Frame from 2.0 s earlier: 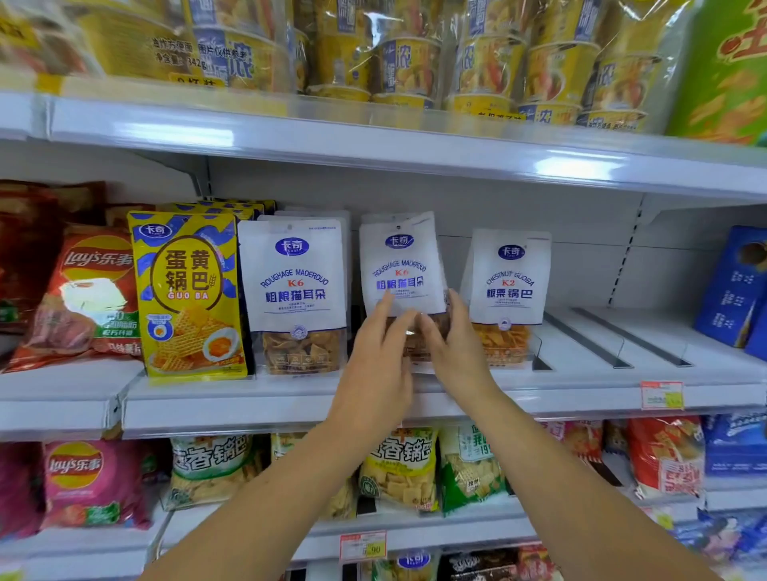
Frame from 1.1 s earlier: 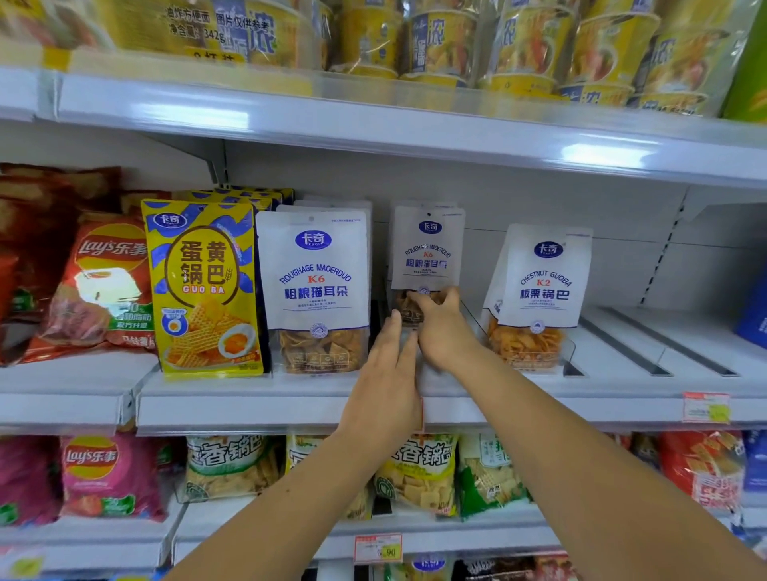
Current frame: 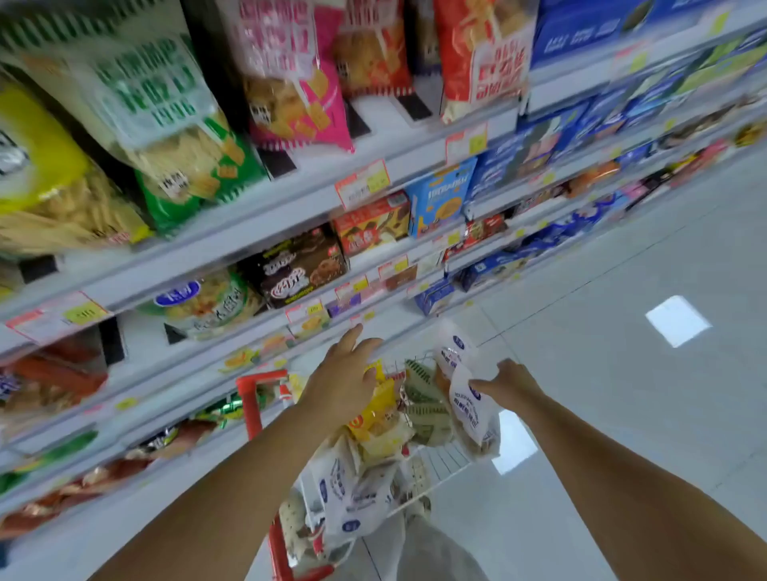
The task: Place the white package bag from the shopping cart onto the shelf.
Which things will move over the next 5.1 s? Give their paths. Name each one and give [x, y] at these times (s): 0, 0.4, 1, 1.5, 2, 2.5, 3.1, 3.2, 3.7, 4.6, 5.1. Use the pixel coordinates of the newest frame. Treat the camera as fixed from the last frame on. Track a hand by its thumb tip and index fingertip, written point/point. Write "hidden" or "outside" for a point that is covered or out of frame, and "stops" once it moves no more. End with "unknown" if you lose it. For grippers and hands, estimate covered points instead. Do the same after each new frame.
white K3 roughage guoba bag: [475, 413] [460, 404] [364, 401] [291, 386] outside outside hidden hidden hidden hidden hidden
white K2 chestnut guoba bag: [453, 353] [453, 353] [456, 361] [420, 336] [207, 271] outside outside outside outside hidden hidden
left hand: [375, 366]/[380, 335] [426, 423]/[402, 359] [368, 429]/[363, 409] [303, 421]/[301, 390] outside unknown
right hand: [469, 388]/[495, 380] [467, 385]/[465, 378] [447, 379]/[479, 373] [445, 315]/[436, 325] [240, 198]/[219, 240] outside outside outside outside unknown

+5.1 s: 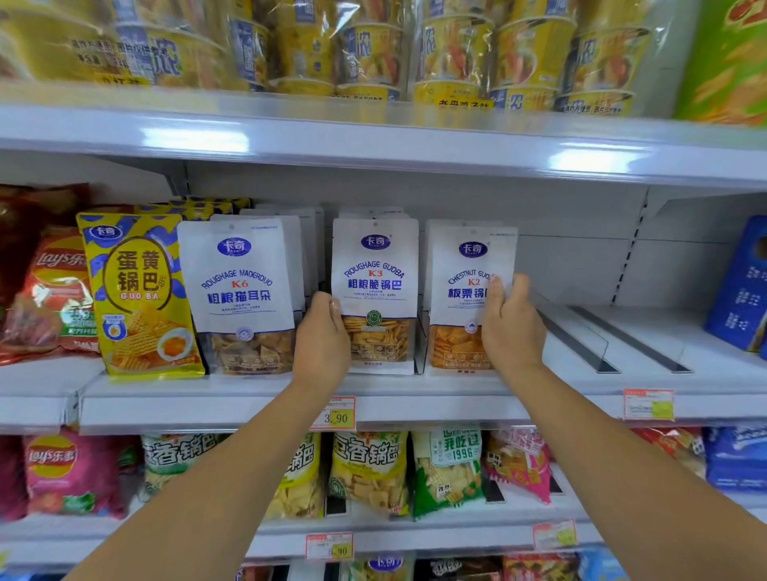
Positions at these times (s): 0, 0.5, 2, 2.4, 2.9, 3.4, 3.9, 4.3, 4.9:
white K3 roughage guoba bag: outside outside outside outside outside outside outside outside [494, 570]
left hand: [333, 299]/[337, 315] [358, 313]/[342, 315] outside outside outside outside outside outside outside
right hand: [494, 280]/[498, 291] [478, 294]/[489, 294] outside outside outside outside outside outside [496, 554]/[479, 519]

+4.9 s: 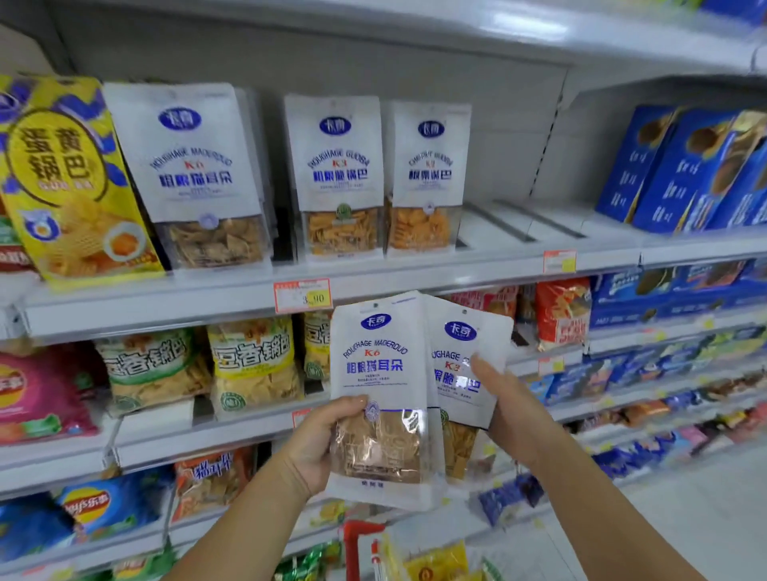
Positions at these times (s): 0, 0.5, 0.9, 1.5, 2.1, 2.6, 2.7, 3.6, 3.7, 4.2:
white K6 snack bag: [380, 401] [304, 343] [244, 321] [223, 326] [261, 318] [301, 316] [301, 299] [139, 276] [175, 270] [344, 208]
white K3 roughage guoba bag: [461, 381] [439, 321] [403, 165] [346, 182] [339, 185] [337, 177] [292, 202] stops
left hand: [382, 416]/[385, 408] [313, 349]/[318, 348] [252, 335]/[264, 322] [221, 356]/[247, 339] [260, 344]/[281, 325] [301, 326]/[310, 311] [309, 315]/[311, 300] [145, 297]/[171, 277] [183, 292]/[198, 276] [341, 204]/[327, 190]
right hand: [464, 367]/[446, 354] [431, 330]/[433, 301] [386, 174]/[410, 147] [335, 238]/[333, 187] [341, 241]/[333, 182] [353, 236]/[350, 202] [356, 236]/[360, 209] [235, 248]/[208, 204] [225, 234]/[206, 203] [333, 241]/[363, 191]

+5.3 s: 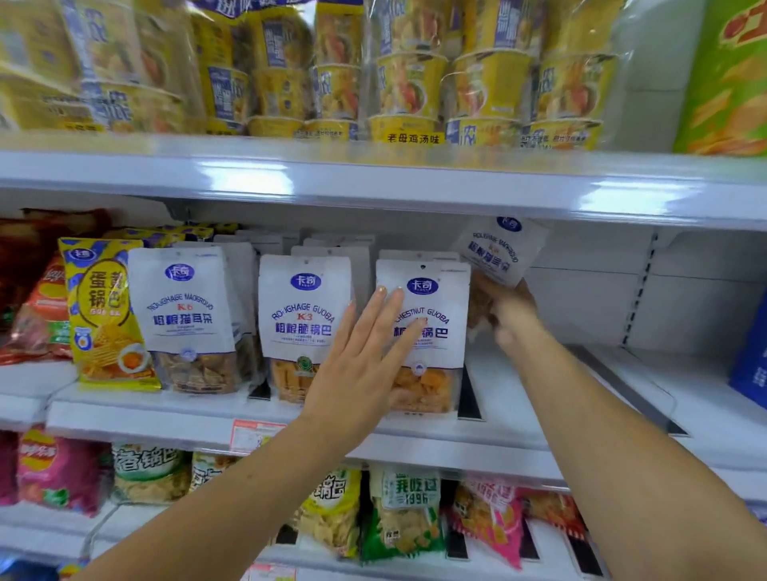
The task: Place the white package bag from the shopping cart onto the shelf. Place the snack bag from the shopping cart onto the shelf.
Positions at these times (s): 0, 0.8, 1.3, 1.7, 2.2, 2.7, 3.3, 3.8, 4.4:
white K6 snack bag: [497, 264] [424, 244] hidden hidden hidden hidden hidden hidden hidden
left hand: [409, 389]/[410, 313] [405, 394]/[402, 315] [411, 435]/[409, 358] outside outside outside outside outside outside
right hand: [471, 278]/[476, 272] [435, 287]/[430, 309] [506, 300]/[477, 307] outside outside outside outside outside outside

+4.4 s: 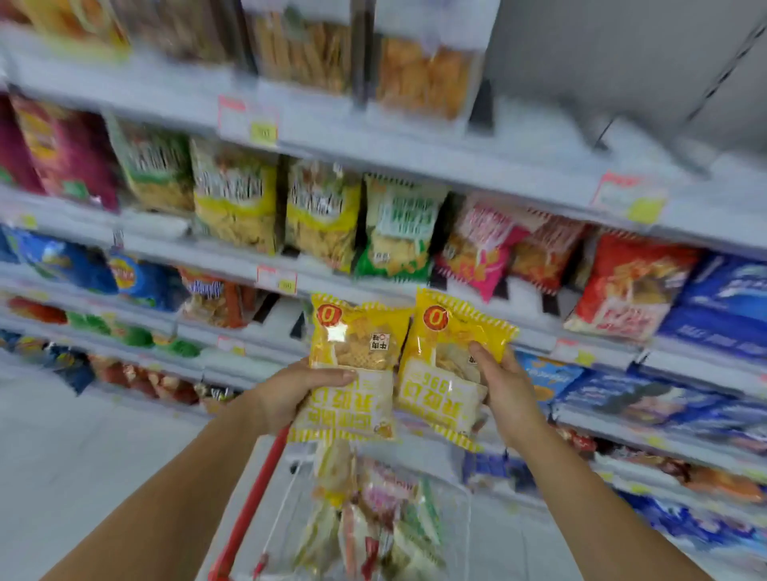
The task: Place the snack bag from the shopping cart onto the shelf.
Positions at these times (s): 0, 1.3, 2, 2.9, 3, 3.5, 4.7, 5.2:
yellow 1996 snack bag: [350, 369] [469, 103] [474, 85] [500, 62] [533, 53] [480, 101] [464, 83] [541, 76]
yellow 1996 snack bag: [453, 365] [575, 42] [542, 43] [683, 36] [660, 111] [586, 101] [540, 34] outside
left hand: [358, 388]/[367, 375] [495, 101]/[484, 97] [516, 71]/[485, 88] [523, 41]/[502, 78] [551, 25]/[536, 72] [493, 73]/[498, 93] [483, 53]/[464, 75] [550, 25]/[539, 56]
right hand: [468, 335]/[468, 338] outside/[616, 18] [540, 70]/[576, 4] outside/[703, 14] [757, 101]/[680, 53] [589, 137]/[570, 121] [570, 16]/outside outside

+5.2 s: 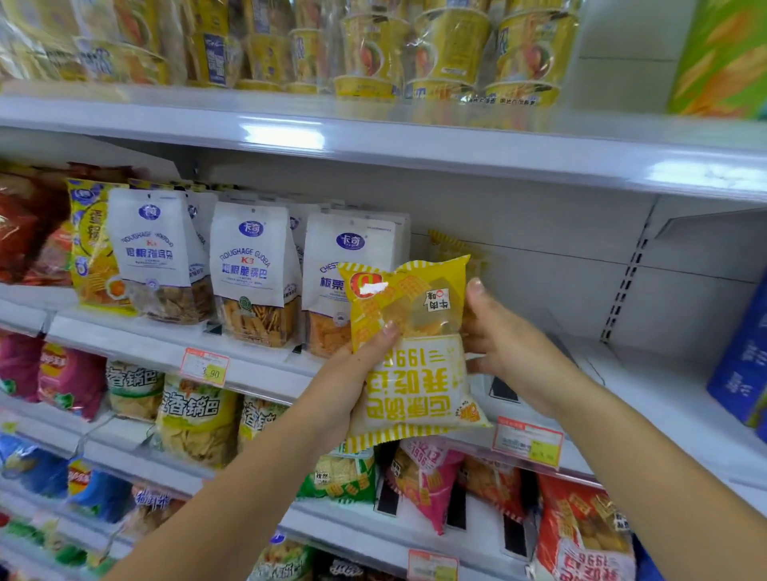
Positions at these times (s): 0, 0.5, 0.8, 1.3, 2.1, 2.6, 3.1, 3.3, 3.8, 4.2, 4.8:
yellow 1996 snack bag: [410, 351] [447, 345] [437, 344] [485, 280] [453, 301] hidden hidden hidden hidden [413, 315] hidden
yellow 1996 snack bag: hidden hidden hidden hidden hidden outside outside outside outside [277, 563] [463, 303]
left hand: [395, 331]/[412, 333] [391, 320]/[395, 289] [437, 361]/[419, 314] [442, 357]/[417, 329] [332, 408]/[341, 397] outside outside outside outside [289, 575]/[306, 570] [374, 395]/[373, 363]
right hand: [462, 286]/[431, 301] [487, 398]/[462, 326] [469, 354]/[451, 257] [496, 284]/[504, 264] [440, 307]/[435, 273] outside outside outside outside outside/[306, 548] [460, 296]/[486, 296]

